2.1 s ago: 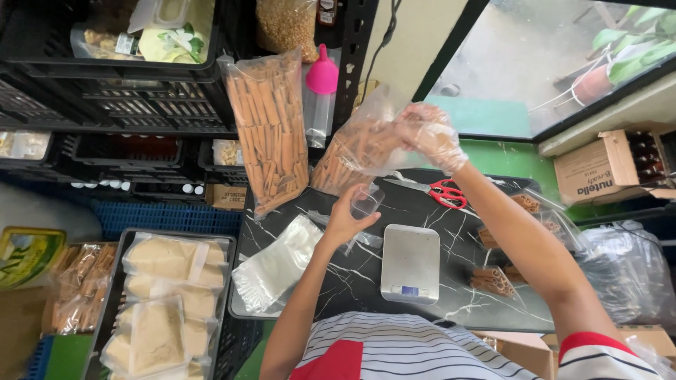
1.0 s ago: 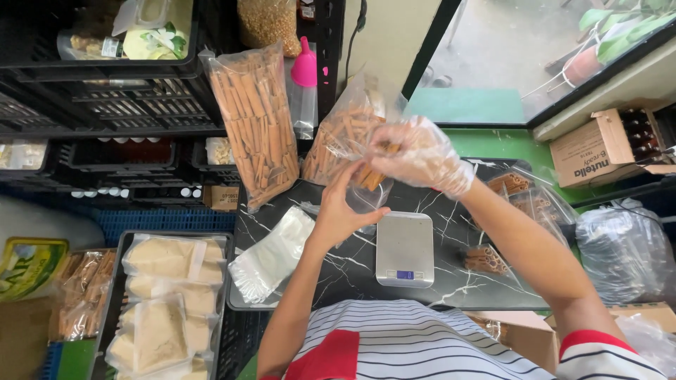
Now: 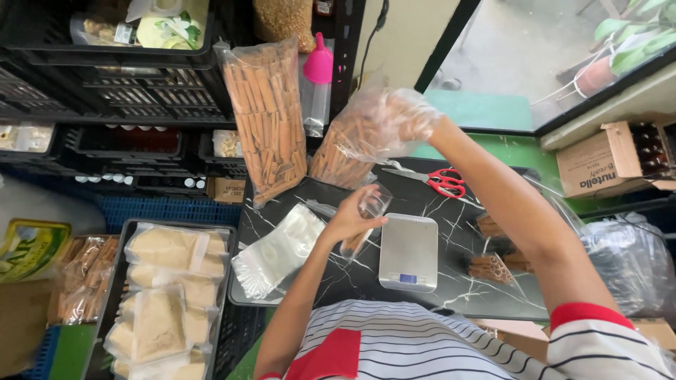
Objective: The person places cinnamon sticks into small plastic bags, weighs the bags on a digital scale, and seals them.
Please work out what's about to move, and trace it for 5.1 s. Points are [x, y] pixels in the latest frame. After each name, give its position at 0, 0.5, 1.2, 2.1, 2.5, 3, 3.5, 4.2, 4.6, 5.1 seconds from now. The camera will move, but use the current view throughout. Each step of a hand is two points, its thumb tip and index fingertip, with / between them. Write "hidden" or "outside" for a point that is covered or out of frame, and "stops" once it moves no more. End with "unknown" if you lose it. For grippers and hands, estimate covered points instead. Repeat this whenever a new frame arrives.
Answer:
small clear plastic bag: [363, 220] [381, 207] [372, 201] stops
bunch of cinnamon sticks: [355, 237] [370, 222] [363, 214] stops
left hand: [389, 224]/[377, 187] [409, 206]/[397, 178] [399, 191]/[388, 168] stops
right hand: [373, 133]/[360, 115] [355, 149]/[345, 129] [367, 124]/[353, 134] [361, 152]/[356, 144] [364, 159]/[359, 143] [365, 167]/[357, 139] [383, 132]/[385, 124] [358, 138]/[358, 130] [370, 117]/[367, 113] [362, 129]/[357, 127]

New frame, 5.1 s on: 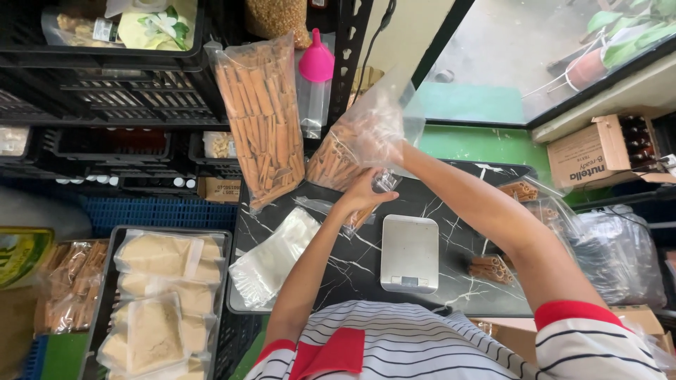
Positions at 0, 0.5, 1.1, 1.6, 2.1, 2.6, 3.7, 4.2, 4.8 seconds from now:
small clear plastic bag: [369, 202] [351, 211] [374, 222] [385, 247] [392, 256] [399, 278] [399, 275] [406, 270] [408, 268]
bunch of cinnamon sticks: [359, 216] [342, 228] [361, 235] [383, 265] [391, 271] [396, 305] [394, 300] [399, 299] [399, 296]
bunch of cinnamon sticks: [364, 142] [400, 109] [412, 180] [398, 198] [398, 217] [410, 255] [415, 251] [416, 249] [423, 251]
left hand: [401, 197]/[383, 172] [380, 203]/[369, 175] [403, 233]/[399, 174] [399, 241]/[411, 198] [404, 233]/[418, 206] [391, 253]/[432, 243] [393, 237]/[407, 227] [418, 305]/[413, 256] [421, 305]/[410, 256]
right hand: [360, 129]/[354, 126] [403, 119]/[400, 113] [445, 163]/[420, 165] [406, 171]/[398, 167] [424, 153]/[405, 163] [434, 239]/[368, 217] [411, 218]/[406, 214] [418, 212]/[421, 208] [438, 195]/[437, 190]

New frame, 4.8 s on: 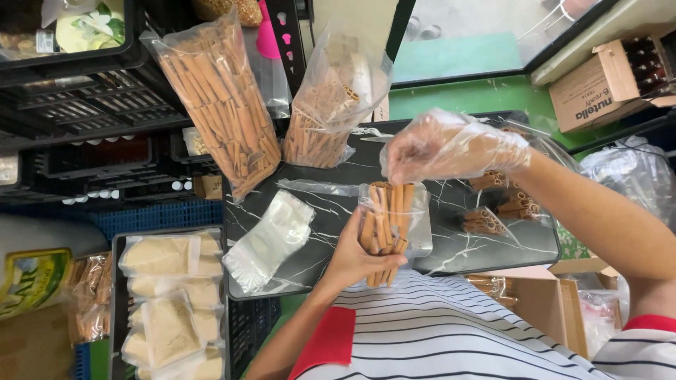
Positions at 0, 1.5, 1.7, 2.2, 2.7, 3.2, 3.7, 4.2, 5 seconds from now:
bunch of cinnamon sticks: [390, 212] [372, 214] [373, 212] [373, 213] [376, 215] [389, 218] [388, 218] [388, 218] [379, 215]
left hand: [403, 267]/[388, 221] [389, 253]/[351, 196] [392, 251]/[355, 199] [396, 253]/[357, 201] [397, 255]/[360, 203] [402, 265]/[377, 204] [405, 265]/[390, 208] [400, 244]/[402, 235] [400, 246]/[399, 236]
right hand: [397, 153]/[397, 148] [379, 179]/[385, 180] [379, 177]/[379, 183] [375, 184]/[370, 187] [373, 189]/[367, 191] [407, 204]/[397, 209] [383, 200]/[400, 214] [396, 201]/[400, 211] [393, 196]/[376, 195]

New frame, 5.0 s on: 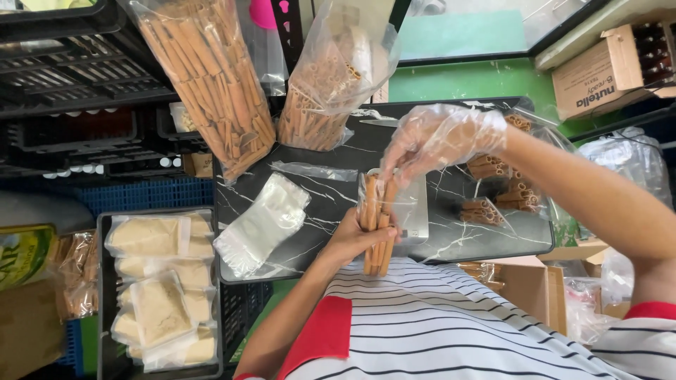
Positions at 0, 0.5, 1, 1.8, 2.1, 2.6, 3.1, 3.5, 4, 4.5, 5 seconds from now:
small clear plastic bag: [379, 224] [380, 224] [380, 223] [389, 227] [391, 225] stops
bunch of cinnamon sticks: [376, 252] [377, 253] [376, 251] [383, 254] [384, 253] [392, 252] stops
bunch of cinnamon sticks: [379, 205] [381, 204] [382, 204] [383, 207] [386, 204] [393, 209] [395, 204] [389, 210] [391, 209] [397, 208] [395, 205]
left hand: [398, 236]/[397, 226] [398, 240]/[397, 224] [398, 240]/[394, 230] [403, 246]/[397, 224] [410, 244]/[402, 221] [396, 251]/[399, 221] [396, 256]/[398, 221] [406, 250]/[404, 226] [403, 250]/[404, 230] stops
right hand: [395, 185]/[377, 183] [404, 186]/[400, 183] [404, 178]/[399, 186] [398, 218]/[323, 168] [396, 201]/[371, 170] [400, 188]/[394, 182] [407, 191]/[407, 191] [400, 190]/[398, 188] [407, 195]/[399, 192] [411, 178]/[408, 174] [412, 182]/[409, 178]

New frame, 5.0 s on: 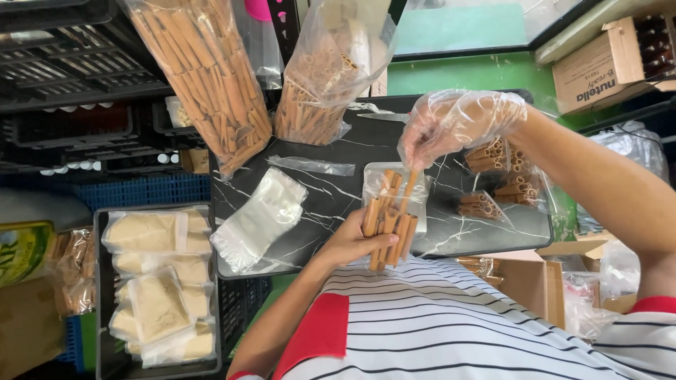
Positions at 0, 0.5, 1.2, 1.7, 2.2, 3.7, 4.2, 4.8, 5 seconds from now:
small clear plastic bag: [392, 220] [395, 220] [390, 221] [389, 220] [397, 220] [401, 224] [403, 224] [402, 224] [414, 226]
bunch of cinnamon sticks: [387, 243] [389, 243] [387, 244] [386, 244] [390, 245] [394, 244] [397, 245] [398, 242] [406, 244]
bunch of cinnamon sticks: [392, 197] [393, 198] [385, 198] [382, 198] [388, 198] [393, 198] [395, 199] [400, 201] [418, 206]
left hand: [397, 243]/[397, 221] [402, 243]/[400, 220] [399, 243]/[396, 223] [403, 246]/[401, 224] [407, 247]/[406, 223] [405, 250]/[410, 211] [409, 247]/[411, 224] [403, 245]/[406, 220] [411, 253]/[416, 220]
right hand: [408, 174]/[405, 170] [410, 184]/[403, 186] [400, 191]/[391, 188] [397, 197]/[383, 181] [399, 202]/[375, 171] [393, 178]/[393, 173] [397, 188]/[384, 178] [415, 180]/[405, 182] [425, 198]/[424, 195]

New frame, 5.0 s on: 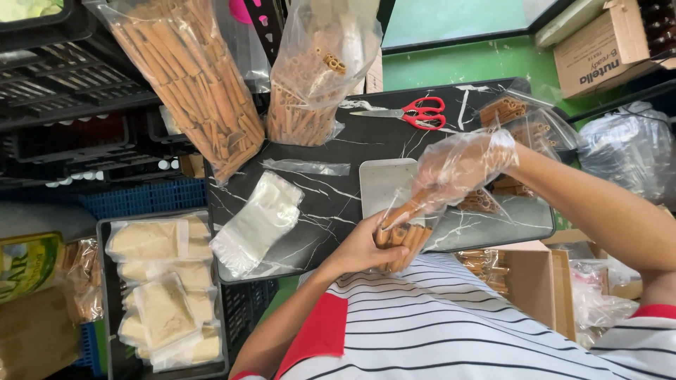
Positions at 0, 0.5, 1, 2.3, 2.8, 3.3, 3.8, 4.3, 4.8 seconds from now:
small clear plastic bag: [408, 227] [361, 198] [396, 190] stops
bunch of cinnamon sticks: [400, 245] [357, 208] [397, 188] [405, 190] [405, 190] [405, 190] [405, 190] [405, 190] [399, 189]
bunch of cinnamon sticks: [411, 206] [403, 116] [474, 83] [524, 204] [508, 202] [428, 51] [333, 37] [337, 64] [337, 64]
left hand: [406, 254]/[409, 220] [377, 221]/[371, 193] [405, 200]/[401, 178] [334, 224]/[334, 217] [338, 227]/[341, 221] [319, 236]/[324, 231] [292, 254]/[293, 247] [378, 228]/[369, 190] [394, 200]/[393, 174]
right hand: [418, 198]/[417, 194] [451, 117]/[462, 123] [478, 105]/[464, 123] [515, 216]/[496, 220] [504, 212]/[487, 217] [447, 69]/[451, 55] [329, 38]/[319, 37] [471, 148]/[456, 123] [418, 192]/[414, 168]

